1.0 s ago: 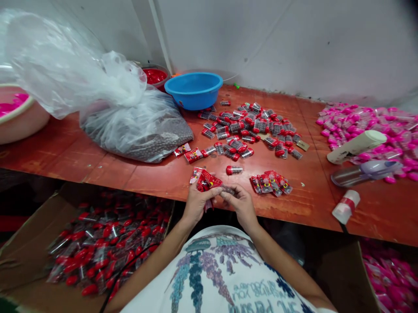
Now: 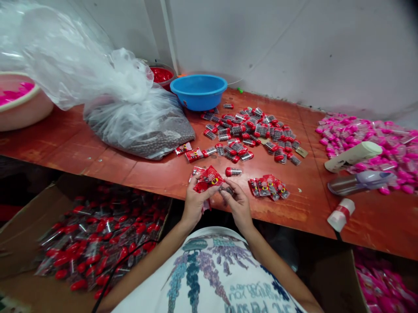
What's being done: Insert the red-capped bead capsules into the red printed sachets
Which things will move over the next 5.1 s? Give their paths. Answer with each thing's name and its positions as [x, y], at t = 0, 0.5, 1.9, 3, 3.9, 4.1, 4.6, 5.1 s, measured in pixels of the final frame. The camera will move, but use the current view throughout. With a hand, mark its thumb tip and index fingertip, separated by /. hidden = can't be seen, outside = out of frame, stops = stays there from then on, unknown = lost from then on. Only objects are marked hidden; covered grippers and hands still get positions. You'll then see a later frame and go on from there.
stack of red printed sachets: [202, 184] [206, 186] [215, 192] [202, 188] [201, 185] [200, 184] [203, 185] [204, 182]
red printed sachet: [212, 177] [214, 181] [247, 182] stops
red-capped bead capsule: [233, 172] [233, 172] [233, 172] [219, 185] [216, 185] [217, 188] [220, 187] [221, 188]
left hand: [216, 186]/[208, 179] [221, 191]/[214, 180] [222, 185]/[219, 179] [207, 175]/[206, 174] [211, 178]/[207, 175] [213, 183]/[208, 175] [217, 187]/[211, 174] [218, 188]/[211, 173]
right hand: [223, 193]/[225, 180] [222, 196]/[225, 184] [225, 191]/[223, 184] [220, 191]/[217, 184] [218, 192]/[215, 181] [219, 193]/[214, 183] [222, 193]/[217, 184] [223, 193]/[219, 189]

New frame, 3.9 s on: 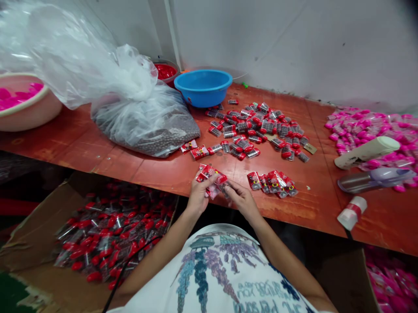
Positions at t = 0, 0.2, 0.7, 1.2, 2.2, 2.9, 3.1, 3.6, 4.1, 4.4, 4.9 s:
stack of red printed sachets: [208, 183] [208, 181] [211, 182] [212, 179] [214, 181] [214, 179] [214, 176] [218, 179] [221, 187] [222, 186] [207, 180]
red-capped bead capsule: [224, 183] [224, 185] [228, 184] [228, 185] [229, 186] [231, 185] [232, 182] [235, 182] hidden hidden hidden
red printed sachet: hidden [213, 174] [218, 177] [218, 175] [221, 175] [221, 176] [223, 172] [226, 175] [260, 176] stops
left hand: [218, 175]/[214, 172] [221, 180]/[215, 172] [225, 184]/[218, 171] [226, 185]/[218, 171] [228, 184]/[219, 175] [229, 183]/[220, 167] [228, 179]/[217, 166] [231, 181]/[222, 168] [228, 182]/[225, 172] [228, 181]/[224, 172] [213, 171]/[210, 170]
right hand: [226, 189]/[222, 178] [226, 191]/[221, 180] [230, 191]/[225, 181] [231, 190]/[227, 186] [232, 187]/[229, 183] [229, 192]/[227, 184] [229, 192]/[232, 177] [233, 191]/[232, 178] [266, 181]/[268, 174] [232, 185]/[230, 177] [235, 154]/[231, 148]

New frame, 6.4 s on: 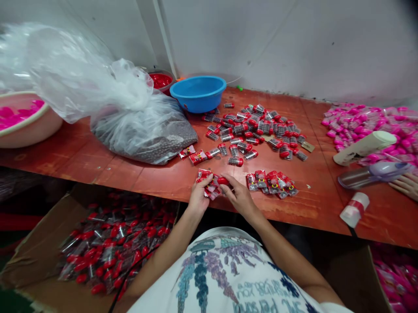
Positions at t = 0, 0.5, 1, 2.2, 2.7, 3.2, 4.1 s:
red-capped bead capsule: [224, 182] [227, 180] [225, 183] [227, 186] [228, 186] [229, 184] [233, 187]
red printed sachet: hidden hidden [214, 177] [215, 180] [216, 180] [222, 172] [220, 179]
left hand: [214, 176]/[211, 176] [217, 177]/[212, 175] [219, 180]/[213, 176] [222, 187]/[213, 171] [225, 187]/[219, 178] [224, 184]/[216, 180] [228, 186]/[220, 181]
right hand: [223, 187]/[220, 174] [224, 186]/[226, 177] [223, 189]/[222, 182] [224, 192]/[221, 179] [225, 192]/[226, 176] [229, 189]/[230, 184] [226, 190]/[231, 184]

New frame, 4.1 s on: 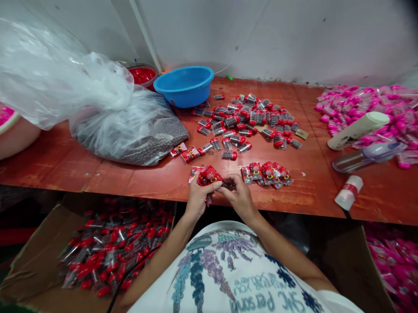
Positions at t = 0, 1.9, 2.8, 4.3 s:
stack of red printed sachets: [205, 180] [202, 186] [197, 185] [198, 181]
red printed sachet: [212, 176] [248, 171] stops
red-capped bead capsule: [229, 155] [229, 155] [213, 178] [218, 183]
left hand: [221, 183]/[213, 178] [207, 178]/[203, 175] [198, 171]/[196, 171] [208, 178]/[201, 171]

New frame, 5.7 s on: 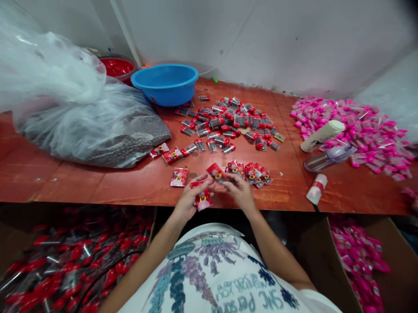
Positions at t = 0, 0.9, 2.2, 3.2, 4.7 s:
stack of red printed sachets: [202, 197] [187, 185] [178, 187] [181, 184] [183, 179]
red printed sachet: [216, 172] [247, 170] stops
red-capped bead capsule: hidden [210, 146] [208, 176] [200, 183] [205, 184]
left hand: [209, 185]/[206, 177] [192, 179]/[187, 175] [182, 174]/[181, 176] [190, 177]/[186, 173] [200, 184]/[192, 174]
right hand: [226, 182]/[225, 175] [201, 168]/[195, 162] [206, 182]/[209, 166] [199, 188]/[203, 176] [205, 190]/[203, 181]

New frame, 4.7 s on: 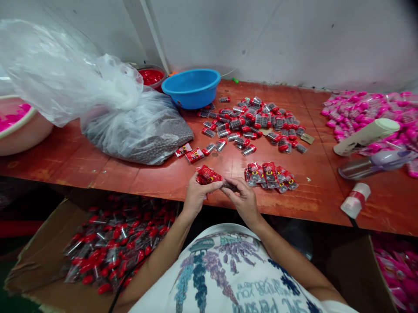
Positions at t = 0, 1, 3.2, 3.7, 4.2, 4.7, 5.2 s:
stack of red printed sachets: [205, 177] [211, 181] hidden [165, 240] [174, 219] [177, 217] [184, 212]
red-capped bead capsule: hidden hidden hidden [194, 222] [192, 209] [201, 204] [212, 204]
left hand: [221, 183]/[213, 173] [226, 184]/[219, 179] unknown

